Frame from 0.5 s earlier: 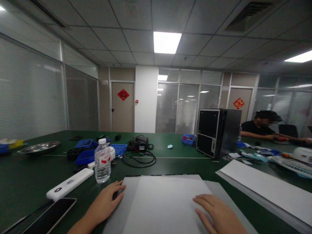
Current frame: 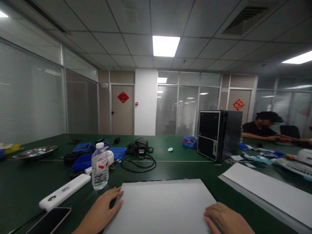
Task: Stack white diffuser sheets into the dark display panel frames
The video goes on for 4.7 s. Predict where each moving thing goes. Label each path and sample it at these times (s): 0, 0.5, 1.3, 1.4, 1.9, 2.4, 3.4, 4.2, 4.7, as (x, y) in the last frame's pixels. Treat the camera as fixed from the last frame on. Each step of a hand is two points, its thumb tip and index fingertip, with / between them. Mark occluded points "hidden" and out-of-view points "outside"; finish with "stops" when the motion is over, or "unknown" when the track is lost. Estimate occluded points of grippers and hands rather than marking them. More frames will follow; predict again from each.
opaque white sheet: (271, 190) (265, 191) (195, 212) (192, 212) (168, 217) stops
translucent diffuser sheet: (158, 213) (129, 209) (129, 209) (129, 209) hidden hidden hidden hidden hidden
translucent diffuser sheet: (258, 201) (258, 201) (258, 201) (258, 201) (258, 201) (272, 202) (186, 212) (165, 213) (157, 211)
left hand: (121, 200)/(124, 192) (122, 198)/(124, 190) (122, 200)/(126, 190) (122, 200)/(126, 190) (122, 202)/(125, 190) (116, 204)/(125, 190) (121, 201)/(125, 191) (123, 199)/(124, 189) (119, 200)/(123, 190)

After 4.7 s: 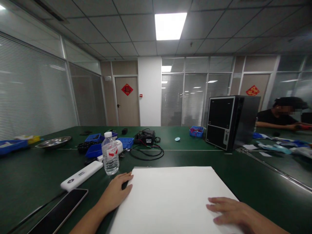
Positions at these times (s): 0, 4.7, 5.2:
translucent diffuser sheet: (175, 200) hidden outside
left hand: (130, 184)/(133, 176) (130, 183)/(134, 177) (135, 192)/(139, 180)

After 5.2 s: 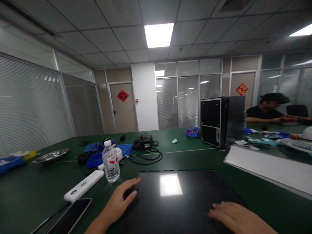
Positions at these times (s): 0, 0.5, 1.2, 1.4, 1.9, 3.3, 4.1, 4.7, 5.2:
dark display panel frame: (180, 203) (166, 198) stops
opaque white sheet: (271, 168) (271, 168) (271, 168) (271, 168) (271, 168) hidden (243, 172) (210, 192) (181, 194)
translucent diffuser sheet: (268, 170) (256, 169) (248, 174) (234, 178) (212, 188) (172, 201) stops
left hand: (136, 192)/(139, 181) (136, 191)/(140, 187) (131, 183)/(134, 185) (131, 183)/(134, 183) (132, 184)/(135, 185) (129, 194)/(135, 182) (131, 193)/(134, 182) (131, 191)/(134, 182) (130, 189)/(132, 181)
right hand: outside/(209, 215) (242, 174)/(245, 171) (236, 173)/(234, 168) (224, 181)/(220, 172) (220, 185)/(218, 185) unknown

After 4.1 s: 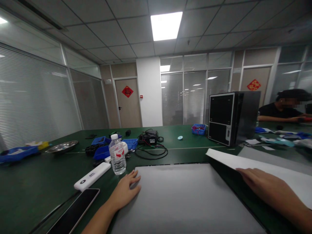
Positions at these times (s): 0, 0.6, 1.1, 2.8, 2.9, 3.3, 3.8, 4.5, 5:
opaque white sheet: (266, 172) (224, 192) (192, 192) (181, 196) stops
translucent diffuser sheet: (278, 159) (278, 159) (278, 159) hidden (269, 176) (267, 175) (253, 166) (240, 182) (207, 185)
left hand: (139, 187)/(141, 176) (139, 184)/(141, 175) (138, 183)/(140, 175) (139, 188)/(141, 174) (139, 188)/(141, 174) (140, 185)/(141, 175) (139, 184)/(140, 175) (141, 183)/(142, 174) (142, 181)/(141, 173)
right hand: (246, 181)/(238, 173) (239, 186)/(236, 184) (236, 191)/(227, 187) unknown

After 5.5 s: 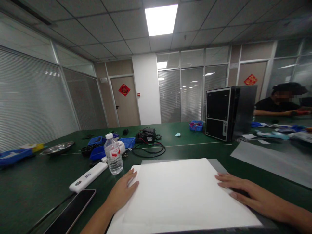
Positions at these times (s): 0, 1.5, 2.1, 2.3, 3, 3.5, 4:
translucent diffuser sheet: (183, 192) (176, 195) hidden hidden hidden hidden hidden
translucent diffuser sheet: (275, 162) (255, 173) (192, 196) (178, 199) (178, 195) (183, 193) (183, 192)
left hand: (137, 182)/(137, 173) (127, 186)/(134, 174) (132, 180)/(132, 172) (132, 183)/(132, 172) (136, 183)/(135, 171) stops
right hand: (235, 197)/(221, 183) (239, 177)/(230, 164) (232, 184)/(224, 172) (233, 190)/(224, 182) (229, 187)/(220, 173) (240, 216)/(219, 191) outside/(211, 203)

